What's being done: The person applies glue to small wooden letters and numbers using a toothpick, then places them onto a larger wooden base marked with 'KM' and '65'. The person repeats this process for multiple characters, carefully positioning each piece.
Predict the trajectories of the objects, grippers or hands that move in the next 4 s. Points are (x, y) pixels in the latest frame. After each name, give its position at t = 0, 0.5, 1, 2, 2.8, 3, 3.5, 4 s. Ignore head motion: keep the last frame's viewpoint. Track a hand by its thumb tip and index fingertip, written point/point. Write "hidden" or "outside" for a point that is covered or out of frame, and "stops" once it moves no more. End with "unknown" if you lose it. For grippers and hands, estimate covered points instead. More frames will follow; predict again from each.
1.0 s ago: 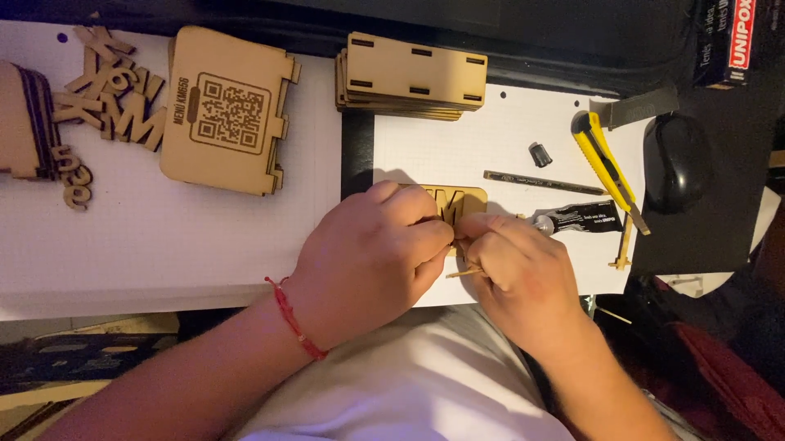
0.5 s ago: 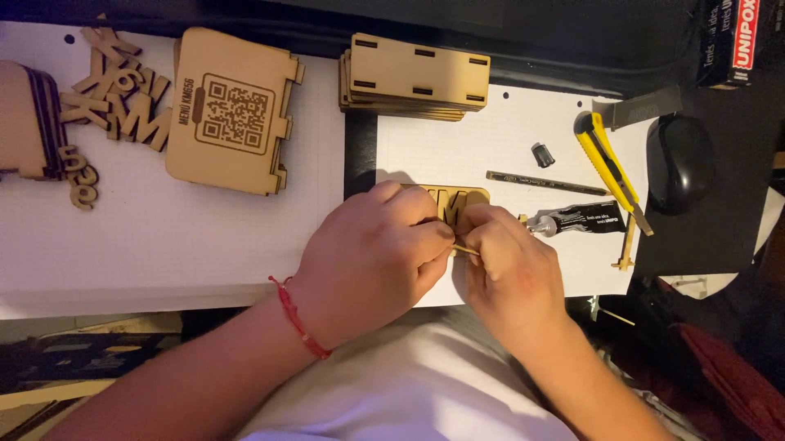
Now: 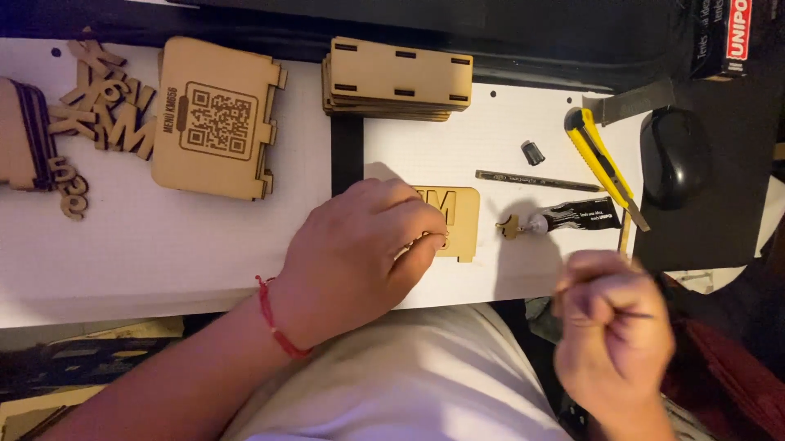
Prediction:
thin wooden toothpick: (633, 315) (559, 334) (541, 314) (442, 280) hidden hidden hidden (457, 266)
left hand: (429, 234)/(429, 241) (433, 246)/(424, 248) (435, 247)/(436, 250) (420, 238)/(415, 258) (433, 238)/(425, 255) (436, 244)/(433, 251) (437, 250)/(429, 249) (429, 238)/(423, 252)
right hand: (577, 288)/(593, 320) (503, 305)/(543, 337) (511, 283)/(545, 322) (466, 240)/(470, 257) (482, 258)/(492, 266) (584, 297)/(620, 340) (491, 262)/(516, 288) (457, 243)/(469, 259)

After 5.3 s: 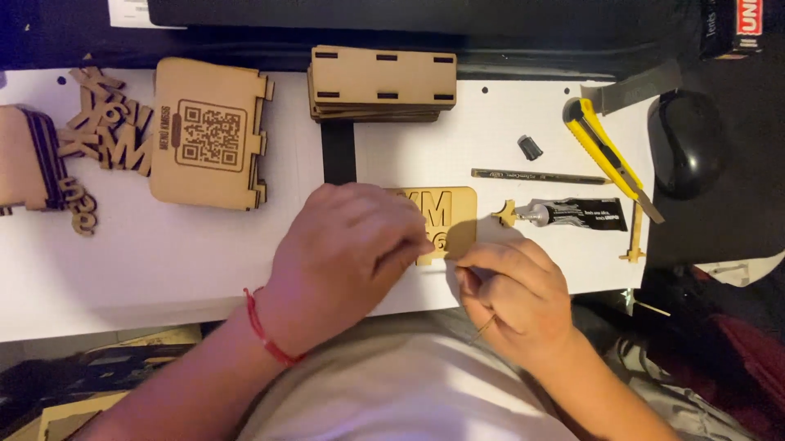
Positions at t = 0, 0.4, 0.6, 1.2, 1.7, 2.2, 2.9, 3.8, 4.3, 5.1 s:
thin wooden toothpick: (486, 325) (475, 302) (473, 299) (492, 335) (482, 328) (474, 342) (466, 336) (466, 334) (511, 324) (487, 318)
left hand: (424, 238)/(415, 244) (429, 237)/(410, 260) (429, 232)/(417, 256) (425, 237)/(412, 248) (402, 219)/(392, 236) (422, 215)/(401, 234) (423, 215)/(397, 234) (425, 211)/(399, 232) (419, 218)/(394, 234) (428, 241)/(437, 230)
right hand: (466, 271)/(486, 300) (451, 247)/(477, 278) (451, 245)/(478, 277) (457, 265)/(489, 294) (453, 260)/(492, 293) (438, 272)/(455, 292) (439, 267)/(465, 293) (437, 265)/(472, 295) (471, 259)/(499, 296) (457, 251)/(493, 290)

